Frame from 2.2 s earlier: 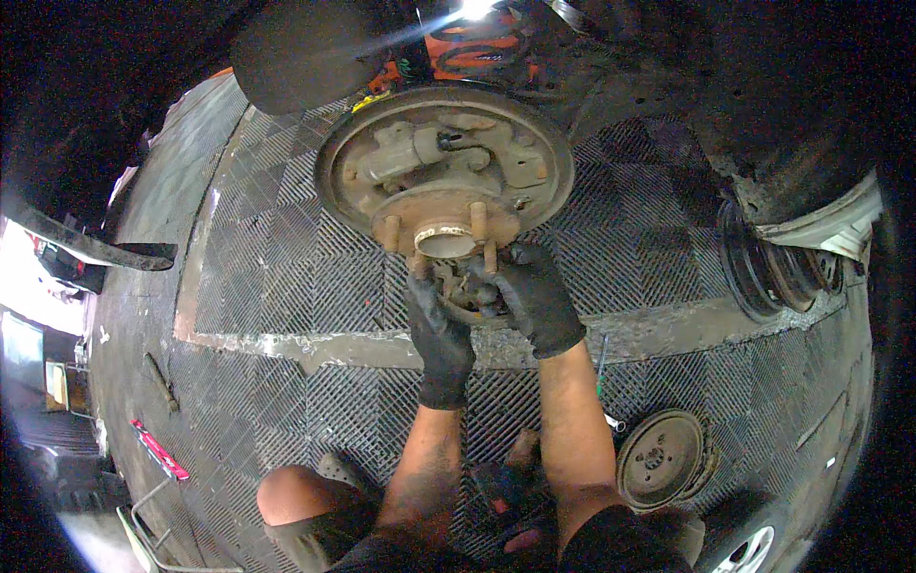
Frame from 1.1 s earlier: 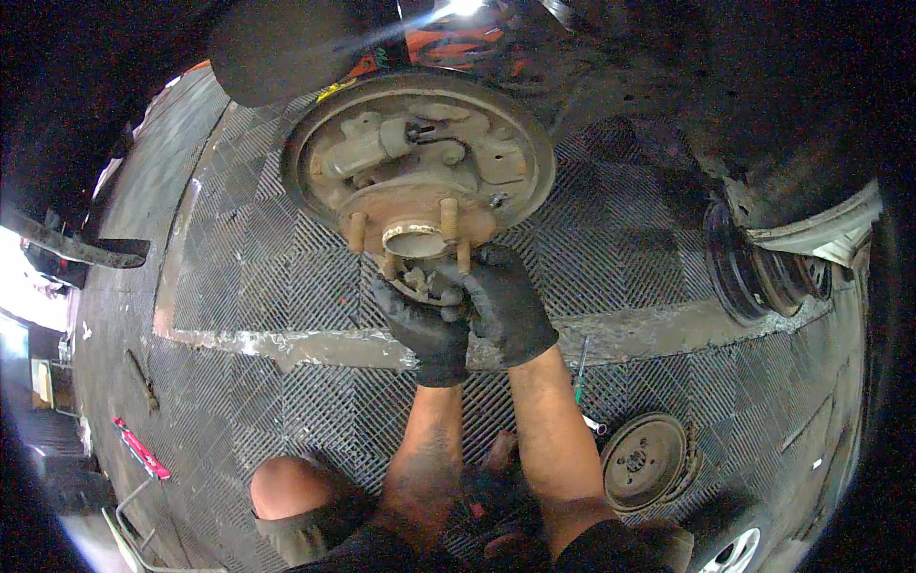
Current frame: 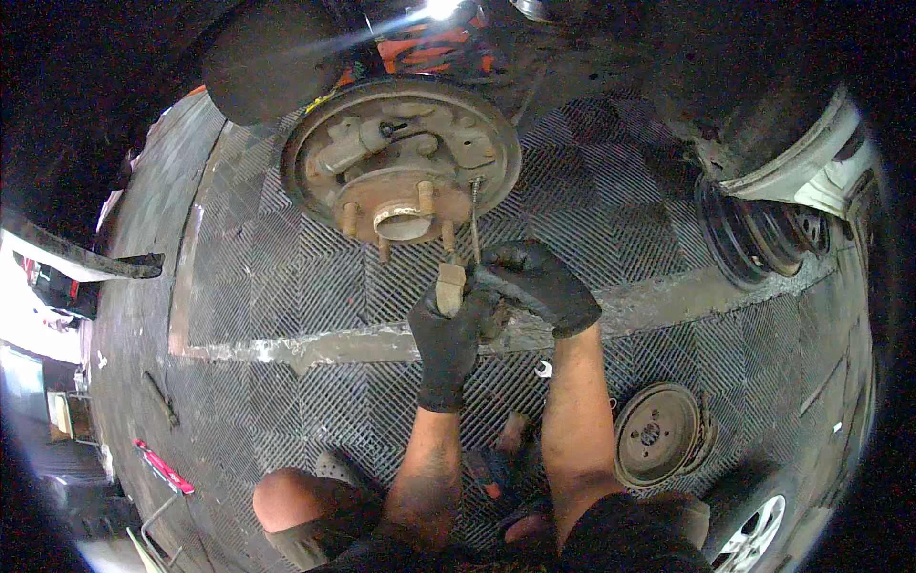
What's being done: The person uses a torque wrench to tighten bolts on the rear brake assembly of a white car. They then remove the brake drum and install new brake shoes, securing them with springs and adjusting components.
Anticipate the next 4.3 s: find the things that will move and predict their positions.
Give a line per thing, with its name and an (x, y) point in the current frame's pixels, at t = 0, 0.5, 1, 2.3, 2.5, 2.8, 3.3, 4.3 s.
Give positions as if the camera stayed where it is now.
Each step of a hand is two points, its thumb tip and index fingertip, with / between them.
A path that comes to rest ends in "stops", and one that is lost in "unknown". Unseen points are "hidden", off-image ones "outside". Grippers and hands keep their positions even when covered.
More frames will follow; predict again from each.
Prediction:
curved metal brake shoe with lever: (458, 294) (454, 281) (425, 285) (428, 295) (430, 289) (426, 285) (415, 278) (420, 284)
thin parking brake cable: (475, 241) (476, 222) hidden (458, 267) (454, 264) (451, 263) (445, 263) (439, 263)
left hand: (482, 290)/(477, 288) (483, 274)/(479, 284) (452, 275)/(449, 285) (430, 292)/(432, 300) (416, 289)/(430, 277) (430, 280)/(433, 264) (409, 282)/(400, 251) (457, 284)/(436, 275)
right hand: (479, 275)/(473, 273) (471, 247)/(466, 246) (444, 266)/(434, 256) (455, 234)/(448, 230) (454, 230)/(444, 234) (455, 237)/(444, 244) (445, 264)/(434, 234) (450, 227)/(438, 240)

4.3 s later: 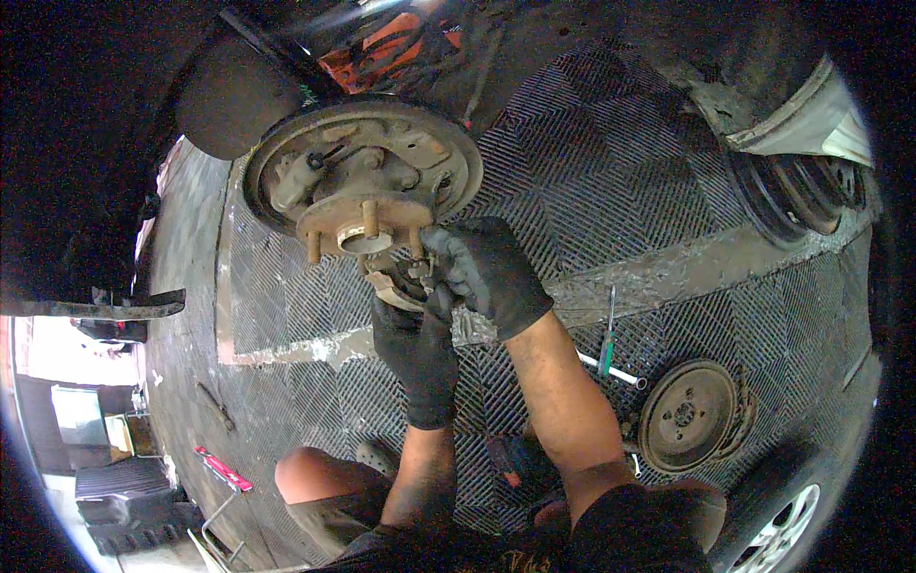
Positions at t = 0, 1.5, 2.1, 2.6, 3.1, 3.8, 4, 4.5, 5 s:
curved metal brake shoe with lever: (404, 289) (434, 307) (444, 324) (454, 320) (468, 313) (534, 268) (522, 288) (364, 292) (344, 253)
left hand: (439, 286)/(421, 277) (414, 279)/(411, 286) (426, 301)/(405, 283) (412, 290)/(412, 277) (391, 288)/(403, 276) (449, 245)/(479, 223) (455, 243)/(486, 223) (389, 288)/(391, 267) (371, 263)/(366, 248)
right hand: (425, 229)/(417, 243) (417, 231)/(422, 247) (420, 238)/(425, 249) (427, 250)/(429, 258) (478, 297)/(480, 285) (576, 237)/(593, 201) (523, 305)/(538, 250) (329, 311)/(343, 283) (351, 293)/(350, 264)

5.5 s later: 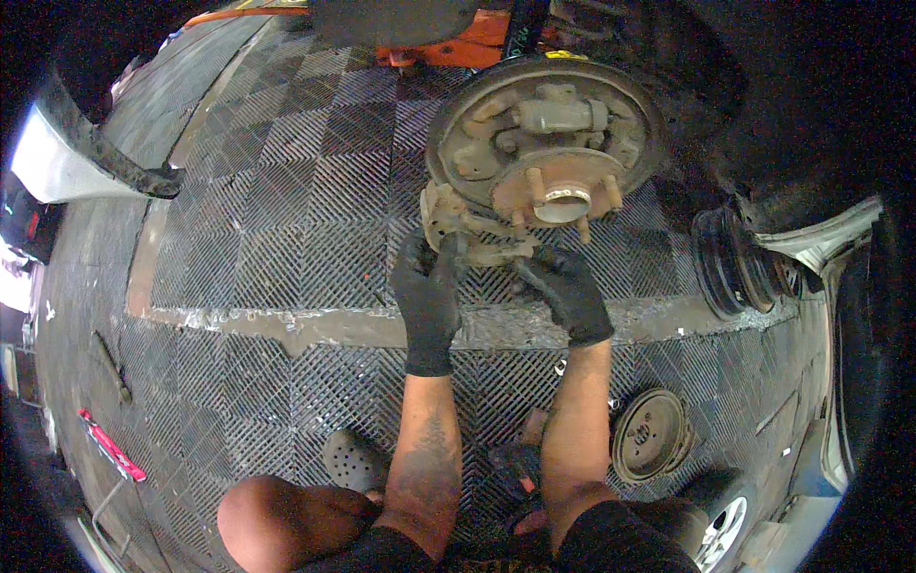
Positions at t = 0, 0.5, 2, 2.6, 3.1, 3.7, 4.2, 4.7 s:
curved metal brake shoe with lever: (461, 229) (455, 224) (469, 163) (472, 161) (470, 161) (465, 157) (409, 126) (390, 89)
left hand: (451, 238)/(445, 232) (446, 233)/(435, 221) (451, 190)/(422, 172) (449, 186)/(441, 160) (448, 182)/(437, 158) (445, 174)/(446, 140) (403, 191)/(407, 170) (389, 185)/(400, 164)
right hand: (518, 266)/(516, 264) (514, 248)/(506, 250) (508, 217)/(518, 203) (511, 227)/(511, 207) (514, 217)/(502, 225) (512, 215)/(493, 224) (484, 220)/(477, 228) (609, 306)/(616, 295)

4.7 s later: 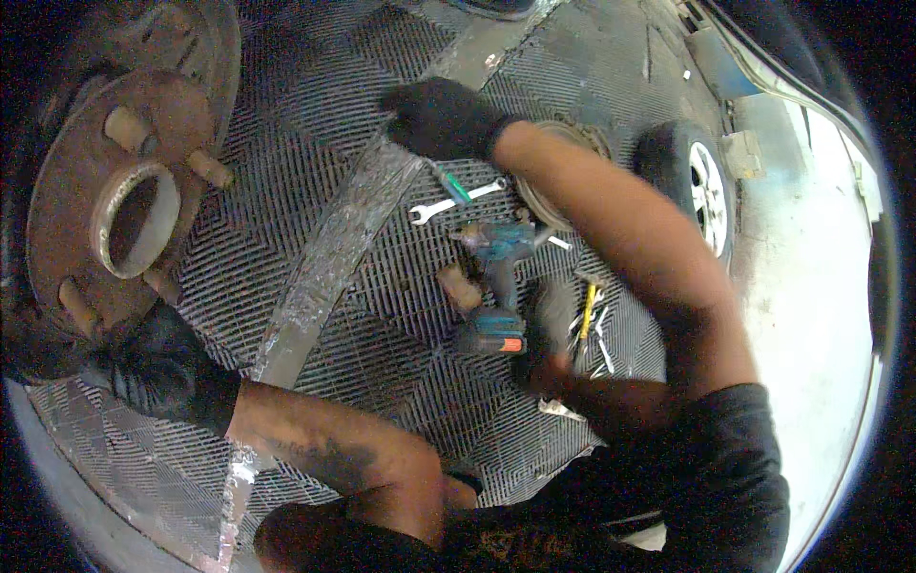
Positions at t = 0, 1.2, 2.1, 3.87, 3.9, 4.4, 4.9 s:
curved metal brake shoe with lever: (36, 308) (68, 325) (88, 271) (165, 187) (166, 186) (149, 196) (137, 204)
left hand: (123, 344)/(109, 313) (32, 388)/(24, 346) (105, 326)/(92, 280) (175, 236)/(150, 197) (175, 236)/(151, 198) (161, 244)/(135, 202) (149, 265)/(125, 198)
right hand: (391, 131)/(387, 112) (533, 168)/(527, 152) (567, 150)/(560, 142) (61, 191)/(54, 173) (61, 190)/(55, 172) (60, 199)/(54, 180) (57, 189)/(52, 171)

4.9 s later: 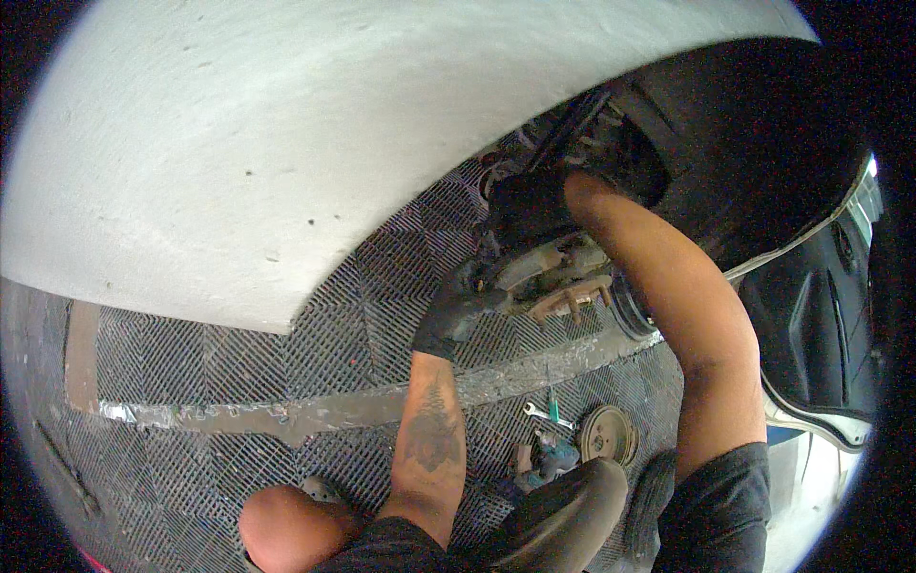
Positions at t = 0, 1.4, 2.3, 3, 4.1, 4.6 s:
curved metal brake shoe with lever: (521, 275) (496, 267) (492, 272) (482, 274) (481, 271) (479, 256)
left hand: (505, 297)/(503, 260) (480, 295)/(476, 278) (488, 288)/(482, 261) (475, 286)/(477, 270) (486, 289)/(484, 258) (474, 276)/(476, 254)
right hand: (505, 213)/(502, 199) (502, 182)/(507, 172) (463, 180)/(475, 177) (451, 168)/(463, 166) (433, 116)/(442, 113) (596, 246)/(589, 238)

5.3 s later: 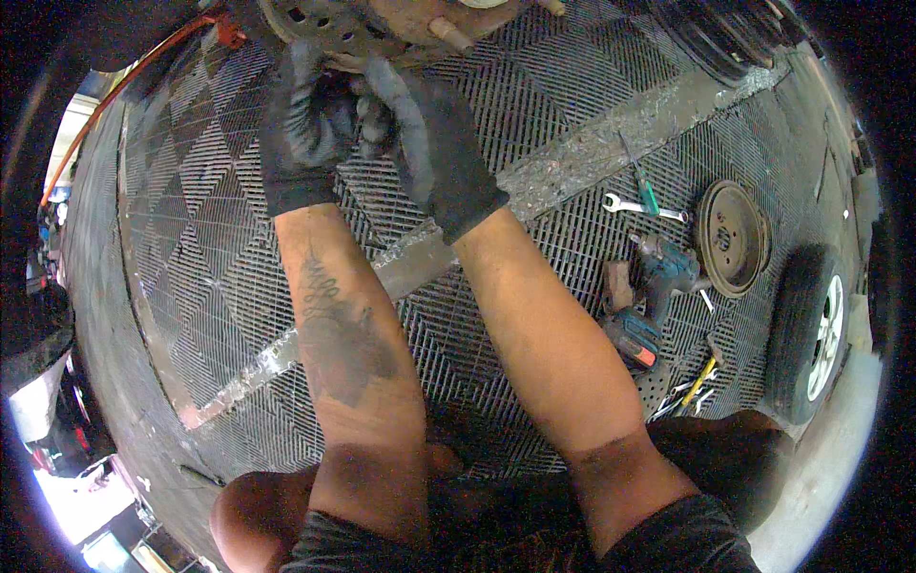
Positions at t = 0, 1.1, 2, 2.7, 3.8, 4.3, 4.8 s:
curved metal brake shoe with lever: (322, 26) (314, 31) (319, 34) (340, 27) (330, 30) (338, 32) (349, 25)
left hand: (297, 50)/(334, 27) (264, 45)/(290, 19) (257, 34)/(291, 12) (264, 23)/outside (253, 32)/(284, 5) (292, 40)/(323, 17) (302, 43)/(330, 20)
right hand: (363, 82)/(358, 108) (358, 70)/(341, 86) (380, 57)/(345, 78) (393, 58)/(360, 69) (400, 57)/(361, 58) (394, 56)/(347, 56) (398, 57)/(354, 66)

